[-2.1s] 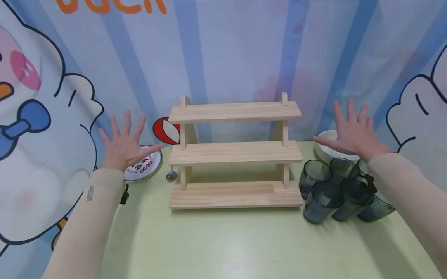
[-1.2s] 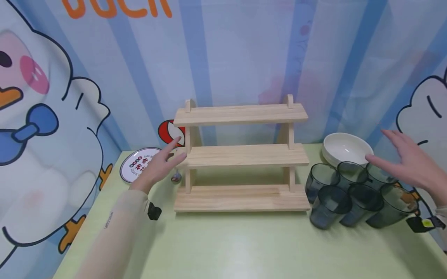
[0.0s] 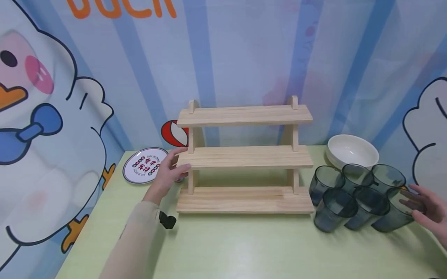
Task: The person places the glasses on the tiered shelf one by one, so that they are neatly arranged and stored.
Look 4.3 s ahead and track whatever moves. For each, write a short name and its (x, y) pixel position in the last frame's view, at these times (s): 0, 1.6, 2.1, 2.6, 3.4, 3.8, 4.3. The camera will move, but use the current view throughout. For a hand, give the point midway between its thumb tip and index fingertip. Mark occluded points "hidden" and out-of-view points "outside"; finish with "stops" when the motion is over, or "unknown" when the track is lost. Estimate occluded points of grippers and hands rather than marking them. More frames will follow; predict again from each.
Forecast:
tall blue-gray glass: (398, 212) hidden hidden (388, 154) (289, 135) (262, 116) (245, 102)

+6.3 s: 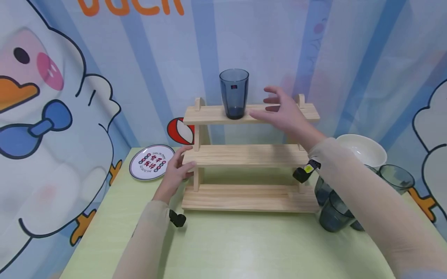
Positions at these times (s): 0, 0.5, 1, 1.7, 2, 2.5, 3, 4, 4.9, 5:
tall blue-gray glass: (357, 226) (357, 226) (357, 226) (357, 226) (357, 226) (357, 226) (357, 226) (371, 207) (385, 214) (388, 213)
right hand: (255, 102) (281, 116) (315, 131) (355, 161) (373, 170) (375, 183) (364, 193) (360, 196) (379, 201) (383, 200)

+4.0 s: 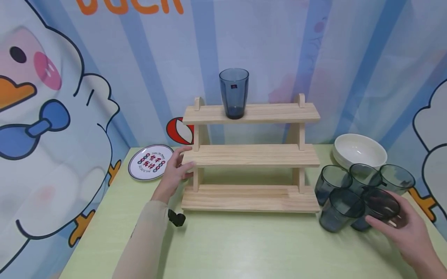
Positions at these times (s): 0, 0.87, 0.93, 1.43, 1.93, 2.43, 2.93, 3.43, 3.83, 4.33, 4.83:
tall blue-gray glass: (376, 209) (390, 217) (393, 217) (399, 199) (406, 178) (374, 146) (334, 121) (304, 101) (290, 95) (282, 94) (280, 92)
right hand: (360, 196) (379, 201) (383, 200) unknown

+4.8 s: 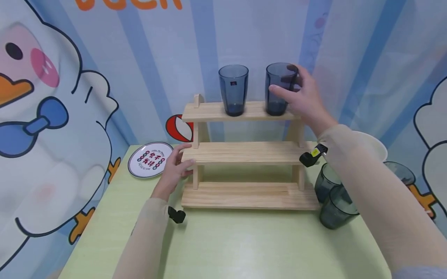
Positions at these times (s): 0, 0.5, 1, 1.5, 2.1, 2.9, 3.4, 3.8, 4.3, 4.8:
right hand: (274, 79) (274, 79) (277, 80) (286, 88) (305, 99) (329, 123) (337, 154) (342, 177) (340, 193) (340, 193)

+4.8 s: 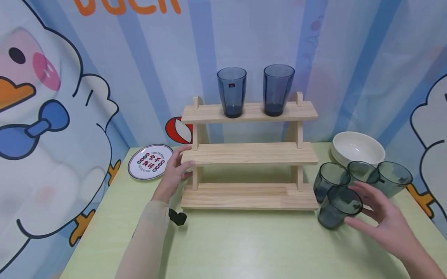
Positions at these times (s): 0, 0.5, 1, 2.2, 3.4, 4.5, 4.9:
short smoky gray glass: (339, 207) (339, 207) (340, 206) (340, 210) (305, 169) (245, 140) (238, 138)
right hand: (338, 193) (332, 194) (330, 197) (332, 198) (299, 159) (241, 131) (235, 128)

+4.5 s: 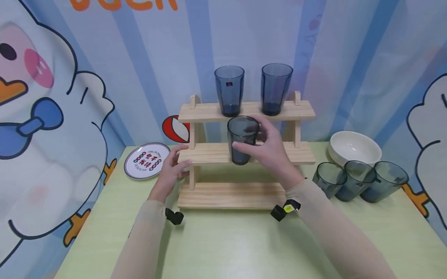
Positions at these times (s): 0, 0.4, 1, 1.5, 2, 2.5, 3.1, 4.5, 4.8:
short smoky gray glass: (242, 139) (235, 137) stops
right hand: (239, 130) (233, 127) (229, 126) (230, 125) (238, 129) (259, 140) (296, 150) (382, 160) (383, 163)

